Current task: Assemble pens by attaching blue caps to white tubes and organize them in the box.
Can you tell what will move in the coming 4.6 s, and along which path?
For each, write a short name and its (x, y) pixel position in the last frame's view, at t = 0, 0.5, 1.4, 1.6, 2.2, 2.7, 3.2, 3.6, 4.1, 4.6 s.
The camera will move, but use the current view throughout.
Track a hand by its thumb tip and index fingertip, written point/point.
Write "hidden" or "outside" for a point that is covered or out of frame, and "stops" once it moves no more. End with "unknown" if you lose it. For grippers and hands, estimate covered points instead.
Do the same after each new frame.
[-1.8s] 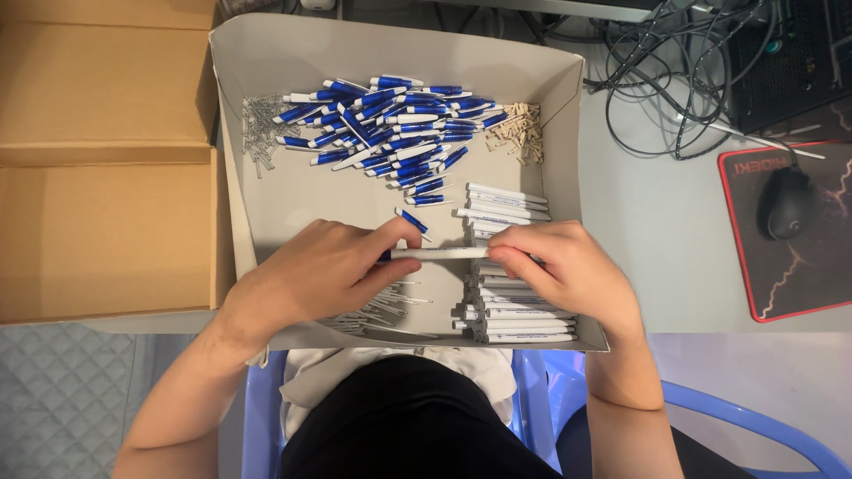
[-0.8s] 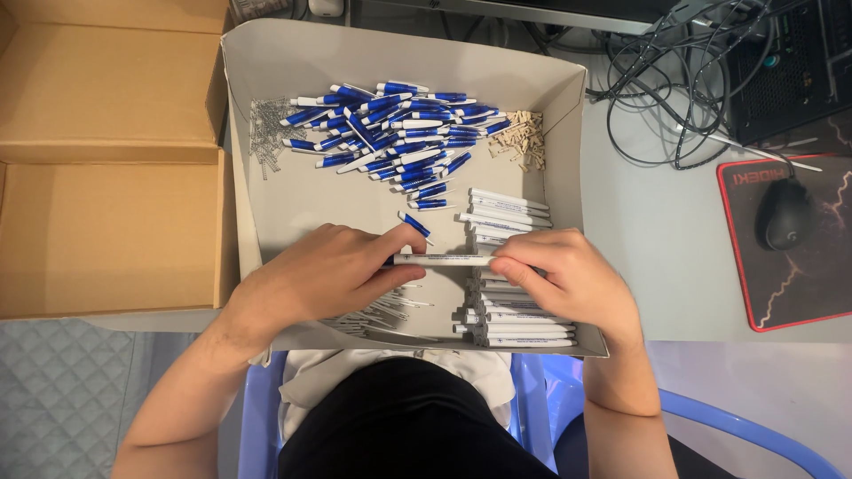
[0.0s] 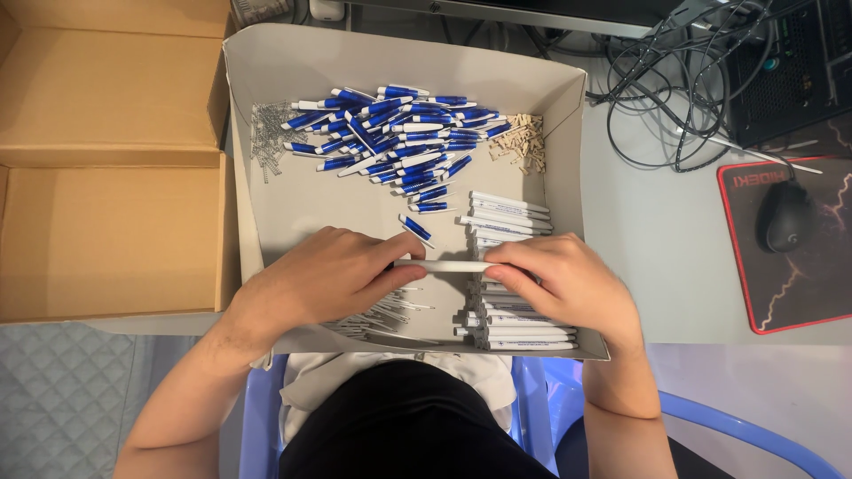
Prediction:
white pen with blue cap: (431, 266) (431, 270) (431, 271) (433, 271) (432, 270) (433, 270) (429, 264) (231, 199) (130, 191) (205, 233)
left hand: (413, 274)/(414, 264) (412, 272)/(426, 265) (414, 276)/(429, 269) (414, 269)/(425, 270) (415, 282)/(426, 262) (419, 277)/(432, 267) (415, 270)/(432, 259) (228, 213)/(209, 179) (129, 158)/(112, 153) (176, 199)/(194, 184)
right hand: (493, 261)/(490, 276) (493, 273)/(487, 270) (490, 276)/(487, 277) (496, 267)/(488, 279) (496, 268)/(510, 291) (494, 272)/(495, 285) (490, 278)/(506, 291) (488, 278)/(499, 284) stops

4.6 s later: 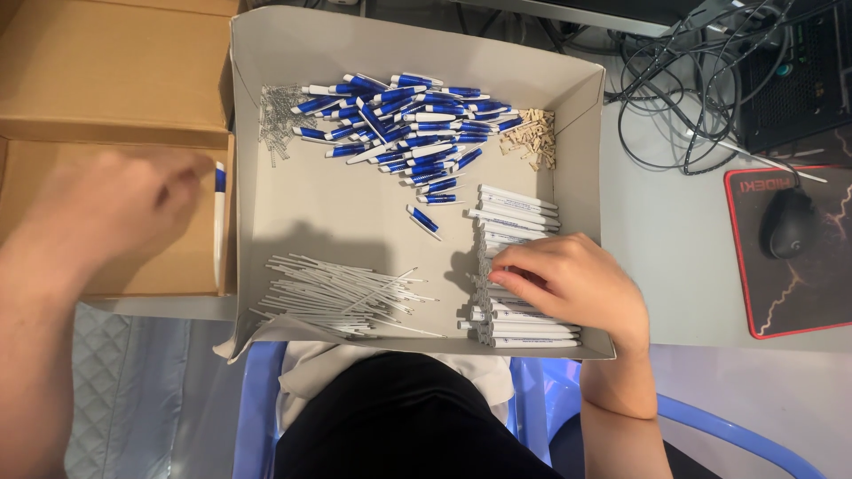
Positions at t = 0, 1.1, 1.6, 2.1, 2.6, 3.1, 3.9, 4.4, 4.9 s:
thin white ink refill: hidden hidden hidden (475, 257) (460, 249) (456, 266) (456, 268) (455, 265) hidden
small metal spring: hidden hidden hidden hidden hidden hidden hidden (457, 227) (466, 263)
left hand: (184, 180)/(202, 166) (360, 297)/(361, 282) (352, 279)/(348, 283) (430, 270)/(427, 268) (304, 168)/(324, 175) (245, 164)/(265, 187) (294, 158)/(306, 163) (447, 245)/(456, 233) (465, 263)/(468, 267)
right hand: (497, 273)/(503, 279) (490, 272)/(495, 283) (490, 274)/(494, 284) (490, 275)/(476, 260) (465, 250)/(451, 252) (459, 268)/(463, 264) (461, 270)/(458, 268) (460, 268)/(454, 264) (457, 267)/(477, 261)

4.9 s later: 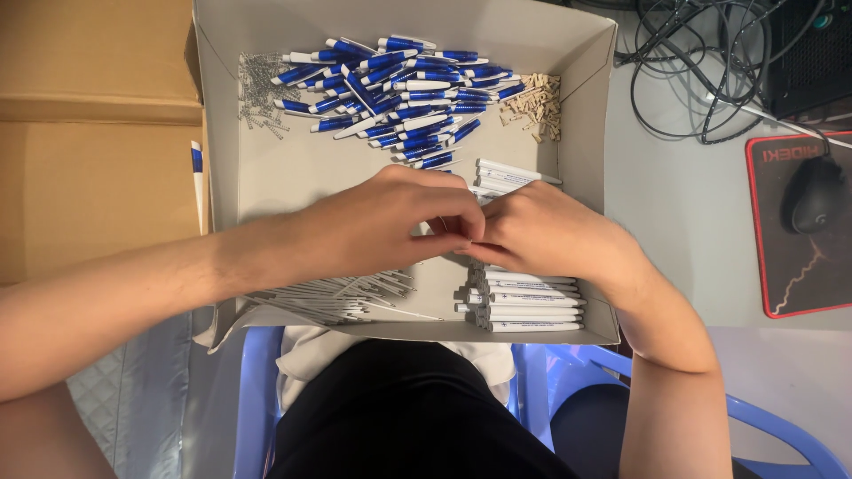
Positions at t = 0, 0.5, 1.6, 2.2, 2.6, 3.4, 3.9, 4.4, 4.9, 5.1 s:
white pen barrel: (519, 172) (519, 172) hidden (508, 167) (520, 144) (489, 189) (468, 190) (458, 213) (454, 227) (456, 229)
blue pen cap with white clip: (417, 198) (417, 198) (417, 198) (417, 198) (417, 198) (417, 198) (417, 198) (424, 212) (414, 206) (432, 223)
thin white ink refill: hidden hidden (472, 249) (454, 240) (389, 185) (439, 174) hidden hidden hidden hidden
left hand: (468, 243)/(470, 247) (462, 241)/(462, 243) (461, 251)/(462, 251) (462, 251)/(466, 247) (424, 188)/(428, 185) (428, 174)/(418, 174) (479, 197)/(492, 132) (415, 193)/(412, 203) (403, 193)/(402, 197) (432, 231)/(440, 220)
right hand: (460, 247)/(482, 240) (462, 244)/(483, 248) (499, 185)/(502, 180) (521, 169)/(521, 166) (509, 156)/(524, 146) (493, 197)/(483, 184) (473, 205)/(467, 197) (458, 217)/(457, 217) (456, 228)/(450, 229) (458, 233)/(458, 229)

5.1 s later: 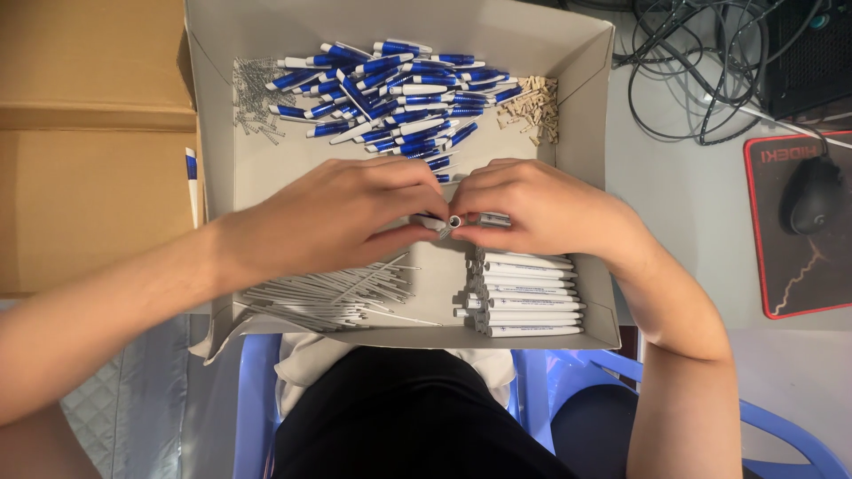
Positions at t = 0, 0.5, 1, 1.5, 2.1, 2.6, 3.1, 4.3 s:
small beige plastic pen insert: hidden hidden hidden hidden hidden hidden (469, 219) (443, 231)
left hand: (426, 229)/(434, 218) (451, 245)/(468, 217) (461, 245)/(463, 227) (459, 250)/(445, 236) (448, 247)/(431, 233) (445, 242)/(425, 229) (444, 243)/(421, 233) (439, 246)/(430, 227)
right hand: (453, 230)/(452, 227) (463, 233)/(474, 230) (468, 226)/(474, 214) (532, 118)/(532, 122) (529, 115)/(522, 133) (524, 115)/(513, 126) (473, 222)/(466, 219) (455, 227)/(443, 232)

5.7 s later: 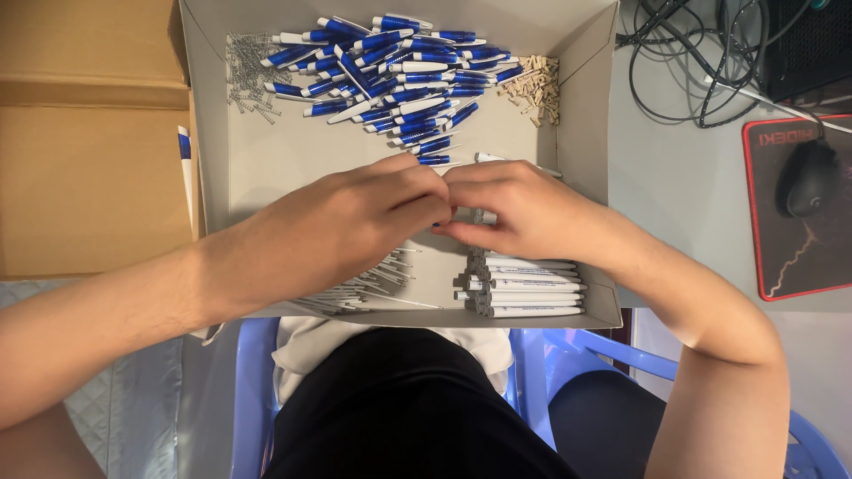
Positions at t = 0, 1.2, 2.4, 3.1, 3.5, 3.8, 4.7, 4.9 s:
white pen barrel: hidden (468, 236) (468, 194) (459, 201) (454, 211) stops
blue pen cap with white clip: (438, 222) hidden hidden hidden (397, 214) (396, 212) (394, 207) hidden
left hand: (399, 214)/(432, 226) (419, 237)/(438, 230) (428, 208)/(431, 204) (418, 208)/(415, 210) (425, 224)/(423, 208) (417, 208)/(416, 210) (421, 221)/(418, 205) (418, 216)/(418, 210)
right hand: (448, 227)/(438, 220) (456, 244)/(457, 227) (509, 214)/(495, 193) (502, 212)/(493, 201) (506, 208)/(503, 221) (502, 211)/(496, 206) (498, 211)/(492, 215) (495, 212)/(487, 211)

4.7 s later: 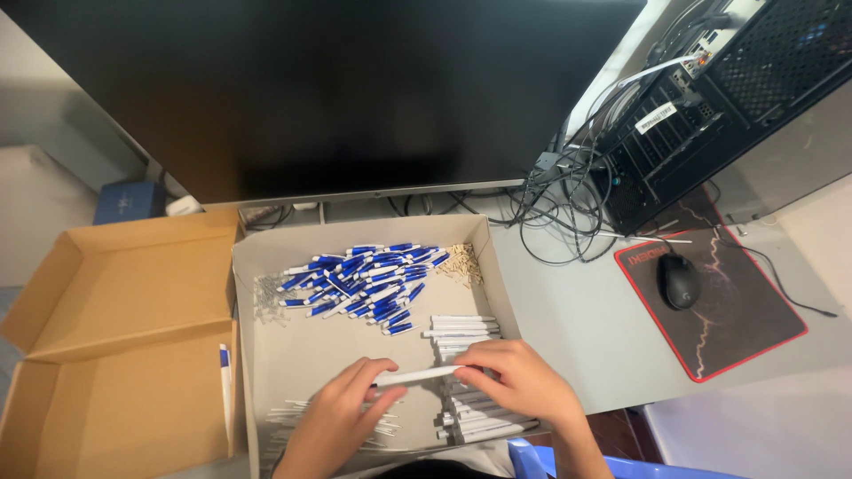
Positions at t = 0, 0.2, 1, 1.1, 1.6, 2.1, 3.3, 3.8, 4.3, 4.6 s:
white pen barrel: (419, 375) (420, 375) (427, 380) (427, 381) (427, 386) (400, 405) (211, 399) (169, 406) stops
blue pen cap with white clip: (373, 385) hidden hidden hidden hidden hidden (210, 357) (195, 355) stops
left hand: (399, 392)/(395, 377) (395, 388)/(395, 382) (398, 392)/(406, 382) (398, 391)/(407, 382) (405, 402)/(410, 384) (351, 436)/(364, 396) (202, 368)/(186, 387) (307, 397)/(309, 387) (313, 411)/(319, 402) (312, 404)/(316, 402)
right hand: (458, 371)/(457, 374) (457, 372)/(452, 371) (455, 380)/(453, 377) (454, 381)/(453, 378) (457, 382)/(472, 388) (457, 390)/(460, 381) (452, 371)/(453, 376) stops

